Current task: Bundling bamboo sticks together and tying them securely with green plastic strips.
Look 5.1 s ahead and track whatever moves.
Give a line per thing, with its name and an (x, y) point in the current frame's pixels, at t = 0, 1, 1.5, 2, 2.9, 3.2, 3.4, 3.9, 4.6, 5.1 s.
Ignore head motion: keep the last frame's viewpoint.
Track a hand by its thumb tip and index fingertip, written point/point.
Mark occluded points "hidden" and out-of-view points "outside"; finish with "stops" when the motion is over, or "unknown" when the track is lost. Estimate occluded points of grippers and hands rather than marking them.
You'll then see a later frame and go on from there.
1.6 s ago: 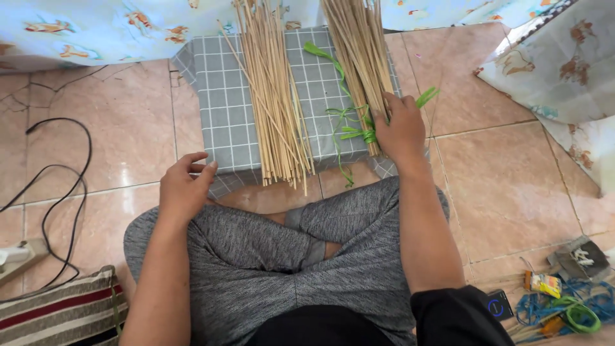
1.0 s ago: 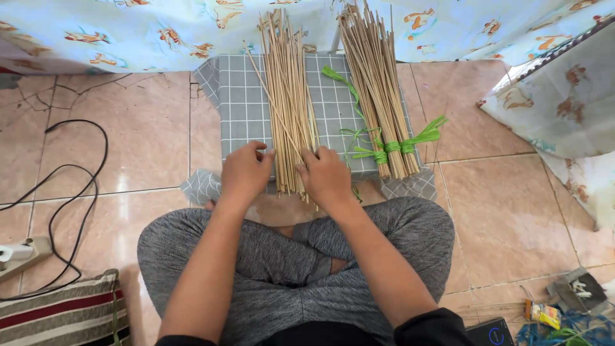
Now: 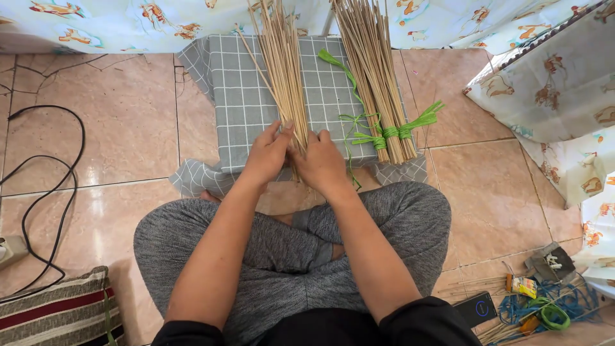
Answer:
bundle of bamboo sticks: (286, 88) (288, 87) (300, 129) (301, 63) (329, 28) (322, 30) (326, 33) (331, 36) (335, 44) (324, 34)
left hand: (296, 122)/(282, 124) (287, 142)/(274, 132) (291, 148)/(273, 140) (340, 83)/(330, 81) (312, 111)/(308, 102) (305, 106)/(303, 95) (309, 104)/(303, 95) (317, 108)/(306, 83) (315, 109)/(311, 98) (308, 112)/(307, 107)
right hand: (289, 149)/(310, 137) (301, 158)/(311, 141) (313, 195)/(306, 183) (298, 179)/(317, 129) (276, 73)/(295, 26) (278, 78)/(304, 23) (280, 68)/(291, 49) (287, 63)/(300, 43) (284, 63)/(293, 43) (282, 67)/(283, 56)

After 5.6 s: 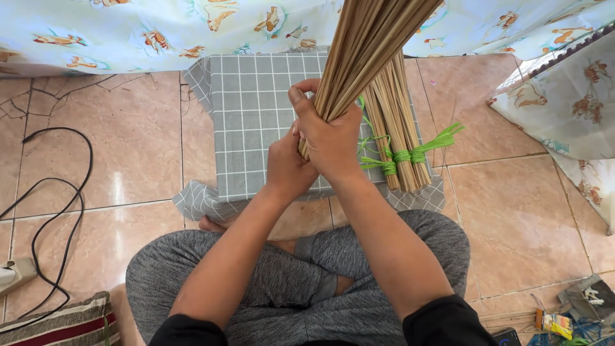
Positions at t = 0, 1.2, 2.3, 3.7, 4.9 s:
bundle of bamboo sticks: (357, 56) (220, 102) (176, 117) (164, 255) (139, 242)
green plastic strip: (365, 130) (345, 157) hidden (322, 202) (282, 176)
left hand: (328, 148)/(314, 137) (274, 133)/(292, 136) (312, 174)/(314, 191) (318, 247)/(292, 221) (269, 192)/(261, 189)
right hand: (297, 92)/(300, 87) (350, 154)/(350, 150) (289, 202)/(296, 197) (379, 205)/(303, 197) (294, 210)/(287, 210)

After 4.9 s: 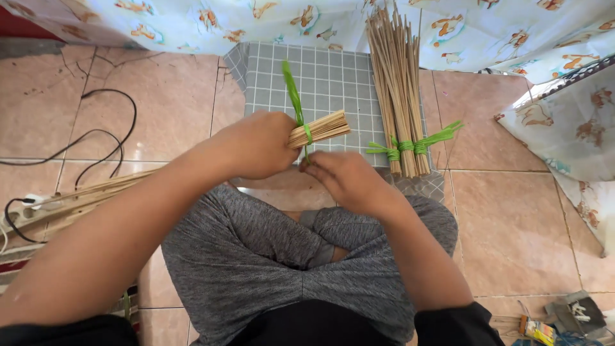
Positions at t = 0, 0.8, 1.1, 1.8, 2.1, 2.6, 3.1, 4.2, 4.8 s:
bundle of bamboo sticks: (183, 168) (185, 170) (237, 201) (207, 193) (212, 202) (182, 191) (168, 196) (210, 217) (287, 239)
green plastic strip: (306, 132) (311, 148) (340, 214) (329, 186) (324, 232) (316, 205) (306, 193) (297, 181) (326, 168)
left hand: (291, 148)/(284, 149) (287, 146)/(280, 154) (310, 228)/(303, 219) (302, 190)/(290, 195) (296, 236)/(286, 229) (286, 214)/(275, 210) (278, 188)/(272, 193) (308, 196)/(284, 182) (316, 164)/(332, 151)
right hand: (310, 167)/(303, 169) (332, 206)/(320, 202) (345, 163)/(337, 167) (332, 201)/(322, 195) (355, 205)/(349, 214) (356, 208)/(357, 216) (346, 231)/(336, 227) (325, 215)/(319, 213) (343, 170)/(341, 182)

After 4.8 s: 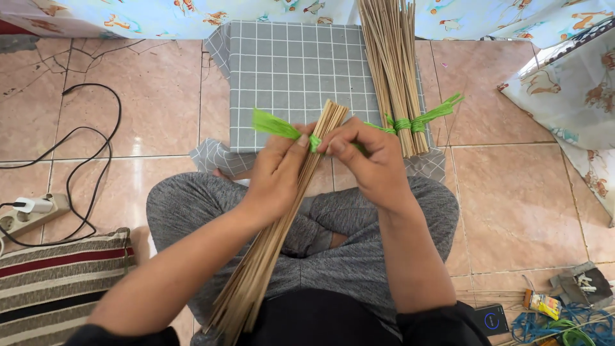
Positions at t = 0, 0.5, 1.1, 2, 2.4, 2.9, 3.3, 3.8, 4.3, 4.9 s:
bundle of bamboo sticks: (277, 219) (280, 201) (277, 198) (278, 198) (279, 195) (276, 194) (276, 203) (421, 113) (444, 45) (412, 61)
green plastic strip: (313, 142) (317, 119) (313, 123) (311, 126) (311, 126) (309, 128) (312, 128) (504, 176) (450, 118) (423, 123)
left hand: (301, 139)/(319, 124) (314, 120)/(308, 116) (317, 123)/(314, 115) (308, 116)/(306, 134) (311, 118)/(316, 130) (293, 100)/(301, 110) (300, 109)/(305, 118) (210, 125)/(209, 110) (250, 137)/(244, 125) (242, 133)/(236, 122)
right hand: (331, 143)/(330, 156) (326, 117)/(328, 104) (308, 124)/(308, 117) (322, 132)/(321, 100) (311, 127)/(315, 118) (335, 138)/(331, 147) (299, 150)/(295, 147) (479, 165)/(497, 153) (434, 116)/(455, 89) (414, 122)/(429, 102)

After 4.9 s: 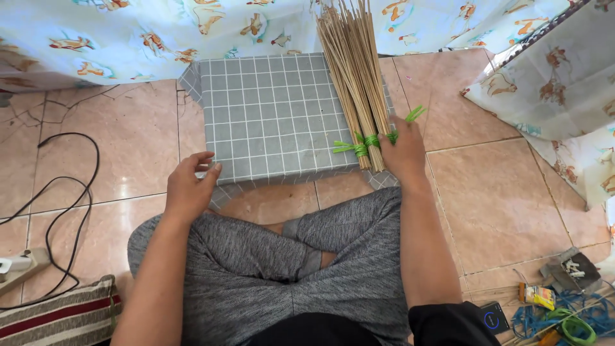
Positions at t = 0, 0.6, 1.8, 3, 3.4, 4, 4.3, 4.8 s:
bundle of bamboo sticks: (370, 85) (368, 93) (368, 93) (205, 145) (204, 150) (203, 124) (198, 96) (217, 121)
left hand: (218, 168)/(212, 157) (258, 160)/(252, 143) (243, 168)/(242, 165) (164, 165)/(166, 152) (158, 167)/(163, 155) (173, 158)/(170, 143) (184, 134)/(176, 123) (182, 150)/(179, 137)
right hand: (380, 138)/(391, 119) (278, 189)/(276, 168) (390, 132)/(401, 112) (398, 197)/(410, 184) (397, 198)/(407, 184) (394, 200)/(406, 186) (393, 202)/(404, 188) (391, 203)/(401, 190)

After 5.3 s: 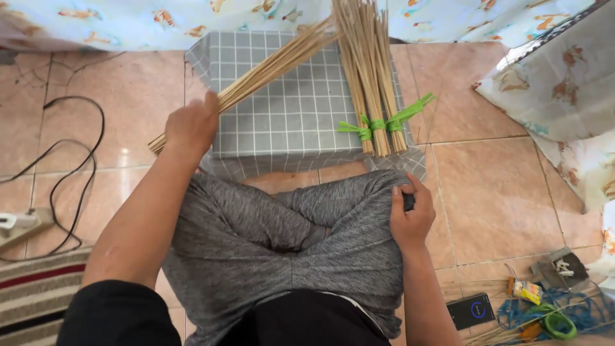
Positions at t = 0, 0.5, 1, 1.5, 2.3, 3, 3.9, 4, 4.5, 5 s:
bundle of bamboo sticks: (245, 85) (286, 82) (277, 80) (245, 66) (246, 88) (260, 93) (259, 94) (263, 93) (220, 85) (236, 105)
green plastic strip: hidden (287, 173) (298, 168) (296, 150) (283, 156) (292, 162) (296, 165) (300, 166) (299, 173) (335, 165)
left hand: (205, 114)/(206, 98) (305, 122)/(304, 114) (308, 99)/(303, 97) (289, 78)/(290, 75) (262, 80)/(267, 99) (277, 85)/(281, 101) (266, 82)/(273, 104) (269, 83)/(283, 106) (250, 90)/(262, 112) (251, 113)/(263, 134)
right hand: (397, 187)/(407, 175) (316, 183)/(325, 158) (290, 179)/(292, 162) (280, 146)/(297, 124) (290, 147)/(284, 143) (300, 139)/(303, 127) (337, 117)/(306, 125) (296, 134)/(280, 138) (274, 158)/(281, 133) (321, 134)/(321, 117)

